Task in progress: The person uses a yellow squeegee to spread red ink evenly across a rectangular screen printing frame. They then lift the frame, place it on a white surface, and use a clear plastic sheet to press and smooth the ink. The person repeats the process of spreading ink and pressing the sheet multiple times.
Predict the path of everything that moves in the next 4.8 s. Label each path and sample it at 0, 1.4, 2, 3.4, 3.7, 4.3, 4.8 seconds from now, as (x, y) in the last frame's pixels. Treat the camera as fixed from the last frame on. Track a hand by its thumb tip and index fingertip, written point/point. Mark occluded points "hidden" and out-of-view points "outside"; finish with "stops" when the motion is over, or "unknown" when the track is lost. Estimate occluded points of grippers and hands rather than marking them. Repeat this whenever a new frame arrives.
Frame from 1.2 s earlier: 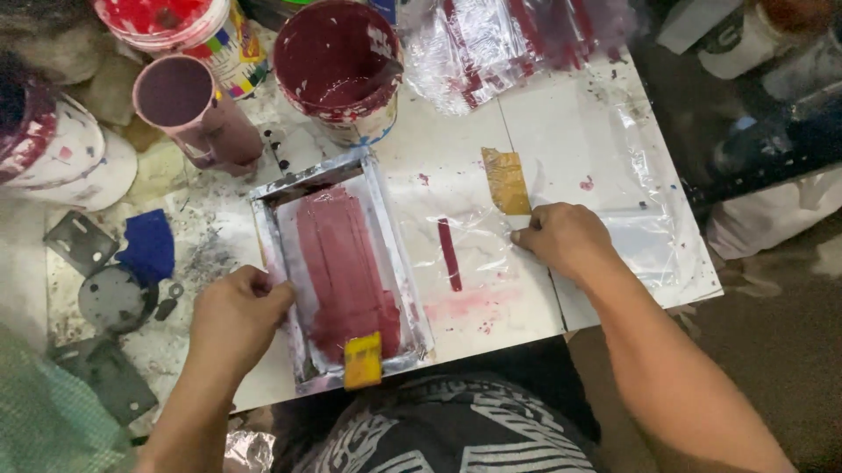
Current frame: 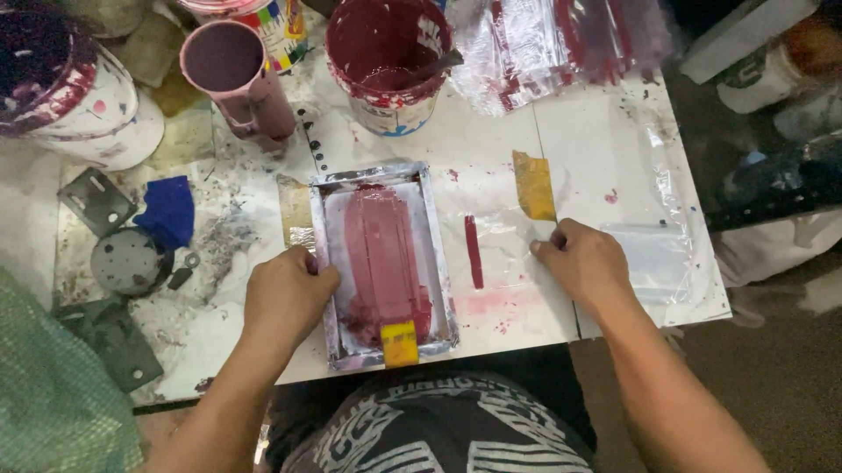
screen printing frame with red ink: (383, 265) (392, 263) (399, 262) (432, 258) stops
clear plastic bag with red stripe: (496, 250) (499, 249) (511, 249) (520, 248) stops
left hand: (333, 276)/(316, 281) (341, 273)/(327, 276) (347, 271)/(333, 273) (376, 263)/(363, 276) stops
right hand: (537, 249)/(555, 255) (529, 233)/(538, 231) (546, 232)/(551, 231) (501, 347)/(511, 336) (501, 341)/(510, 332) stops

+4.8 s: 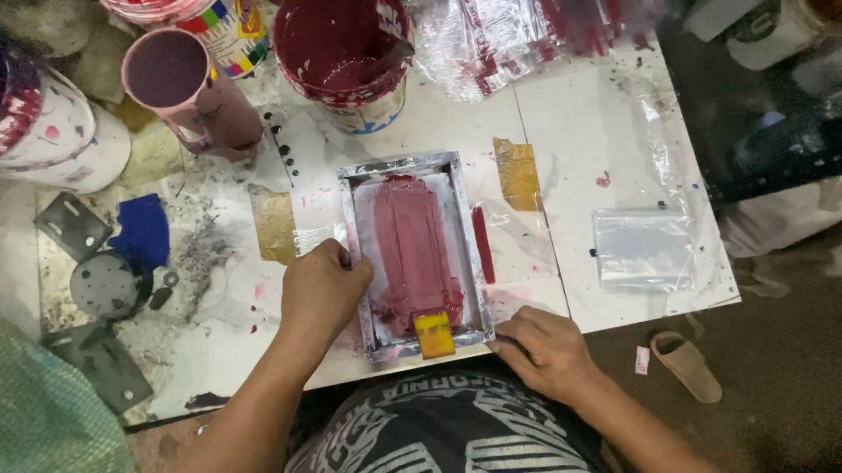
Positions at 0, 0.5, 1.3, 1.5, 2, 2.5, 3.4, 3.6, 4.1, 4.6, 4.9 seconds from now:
left hand: (357, 265)/(345, 281) (357, 266)/(344, 282) (359, 268)/(346, 283) (359, 267)/(345, 283) (359, 269)/(347, 285) (360, 268)/(348, 285) (361, 268)/(350, 282) (362, 269)/(349, 282) (364, 270)/(350, 281) (371, 270)/(342, 261) (375, 275)/(357, 248)
right hand: (491, 340)/(498, 332) (490, 339)/(499, 334) (492, 342)/(500, 335) (492, 342)/(498, 336) (493, 342)/(497, 335) (491, 343)/(497, 336) (490, 335)/(497, 337) (490, 335)/(498, 337) (492, 337)/(492, 309) stops

